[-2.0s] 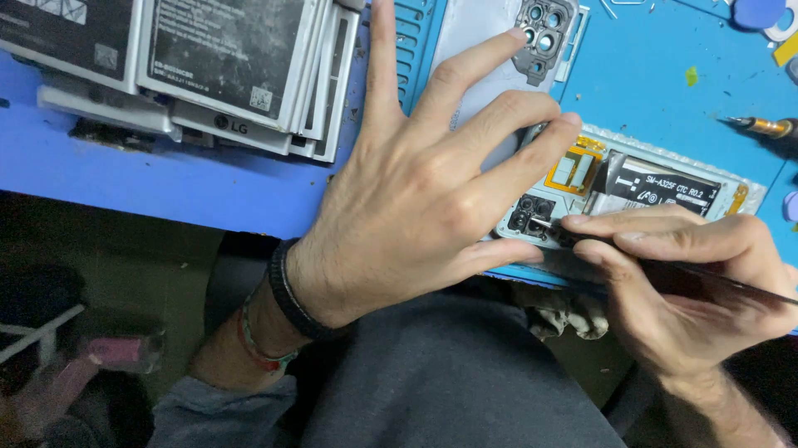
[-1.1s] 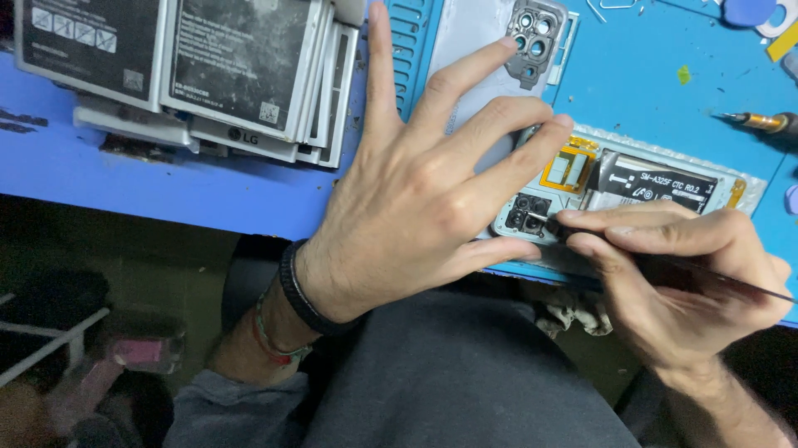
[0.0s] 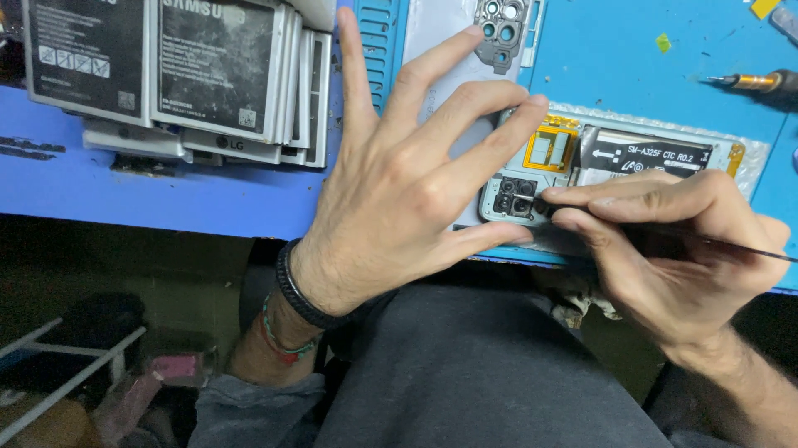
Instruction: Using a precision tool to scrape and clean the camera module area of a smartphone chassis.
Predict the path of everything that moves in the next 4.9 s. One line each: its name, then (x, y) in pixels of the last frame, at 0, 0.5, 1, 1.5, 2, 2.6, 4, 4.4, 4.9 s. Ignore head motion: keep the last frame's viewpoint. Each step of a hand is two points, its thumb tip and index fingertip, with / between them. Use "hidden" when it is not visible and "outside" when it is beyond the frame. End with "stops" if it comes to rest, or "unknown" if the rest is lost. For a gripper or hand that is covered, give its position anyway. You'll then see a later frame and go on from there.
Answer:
right hand: (558, 210)/(609, 212) (563, 207)/(602, 212) (558, 209)/(608, 207) (556, 206)/(598, 212) (564, 208)/(617, 216) (559, 204)/(621, 216) (561, 201)/(611, 208) (565, 197)/(612, 206) (565, 193)/(613, 202)

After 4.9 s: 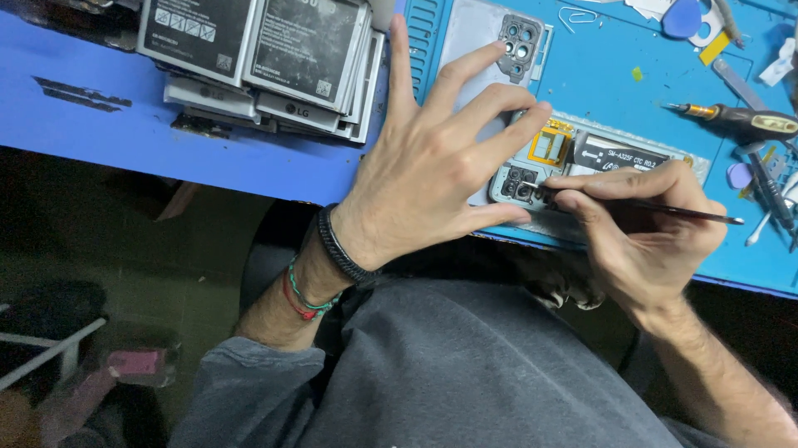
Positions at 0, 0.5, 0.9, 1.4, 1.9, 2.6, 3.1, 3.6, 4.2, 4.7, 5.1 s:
black precision tweezers: (633, 203) (633, 203) (634, 203) (632, 203) (633, 204) (632, 206) (625, 214) (625, 230) (626, 217) stops
right hand: (560, 184)/(598, 192) (561, 186)/(598, 194) (558, 186)/(602, 195) (557, 185)/(597, 191) (558, 184)/(597, 192) (555, 190)/(601, 195) (559, 192)/(597, 200) (564, 202)/(585, 209) (562, 193)/(599, 201) stops

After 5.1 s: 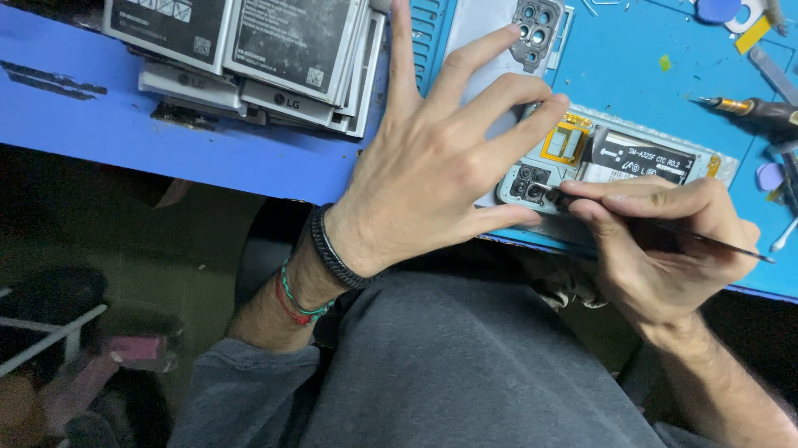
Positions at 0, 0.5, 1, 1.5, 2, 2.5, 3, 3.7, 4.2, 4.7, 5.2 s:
black precision tweezers: (653, 221) (650, 218) (654, 218) (650, 217) (653, 216) (646, 234) (650, 238) (663, 228) (674, 227) (688, 221) (695, 214)
right hand: (578, 192)/(621, 209) (569, 197)/(616, 206) (571, 197)/(618, 206) (568, 195)/(616, 204) (568, 195)/(618, 202) (571, 201)/(602, 212) (573, 203)/(592, 211) (592, 191)/(616, 207) (606, 186)/(615, 199) (624, 169)/(622, 172) (647, 165)/(643, 192)

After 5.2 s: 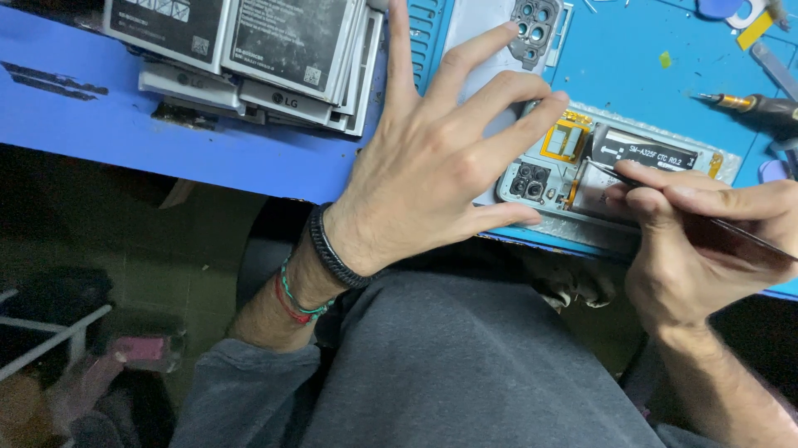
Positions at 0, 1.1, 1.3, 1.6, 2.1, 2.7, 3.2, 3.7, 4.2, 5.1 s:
black precision tweezers: (697, 213) (667, 224) (666, 214) (681, 199) (653, 196) stops
left hand: (539, 226)/(560, 99) (512, 85)/(470, 111) (527, 101)/(550, 18) (539, 217)/(564, 48) (537, 227)/(563, 48) (538, 223)/(559, 59) (536, 223)/(557, 66) (535, 220)/(555, 67) (531, 225)/(557, 68) (530, 233)/(556, 67)
right hand: (649, 164)/(644, 191) (580, 203)/(644, 199) (582, 194)/(636, 192) (608, 182)/(662, 180) (576, 175)/(626, 185) (576, 175)/(633, 187) (573, 174)/(629, 189) (567, 172)/(618, 188) (573, 170)/(623, 189) (564, 174)/(617, 188)

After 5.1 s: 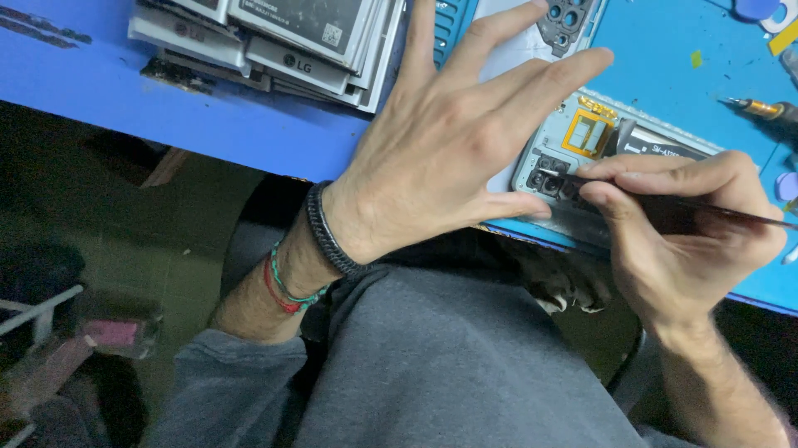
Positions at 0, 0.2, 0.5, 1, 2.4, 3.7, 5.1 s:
black precision tweezers: (672, 199) (670, 201) (672, 199) (670, 200) (670, 202) (670, 214) (687, 218)
right hand: (584, 171)/(640, 188) (584, 173)/(636, 187) (586, 170)/(640, 190) (582, 172)/(635, 189) (588, 171)/(640, 190) (584, 183)/(633, 200) (621, 182)/(665, 209)

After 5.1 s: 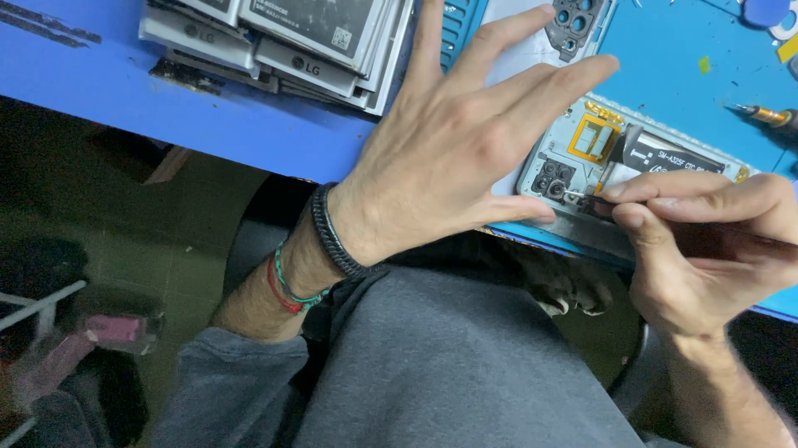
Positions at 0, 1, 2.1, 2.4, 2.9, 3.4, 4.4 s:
black precision tweezers: (692, 224) (718, 219) (676, 216) (674, 212) (675, 215) (675, 208) (675, 208)
left hand: (548, 229)/(604, 56) (603, 123)/(574, 129) (553, 220)/(613, 33) (552, 217)/(610, 33) (557, 218)/(611, 32) (550, 219)/(609, 32) (550, 220)/(607, 33)
right hand: (626, 187)/(671, 215) (677, 217)/(713, 205) (586, 188)/(635, 196) (588, 184)/(627, 199) (598, 186)/(648, 205) (589, 182)/(644, 197) (593, 179)/(646, 197)

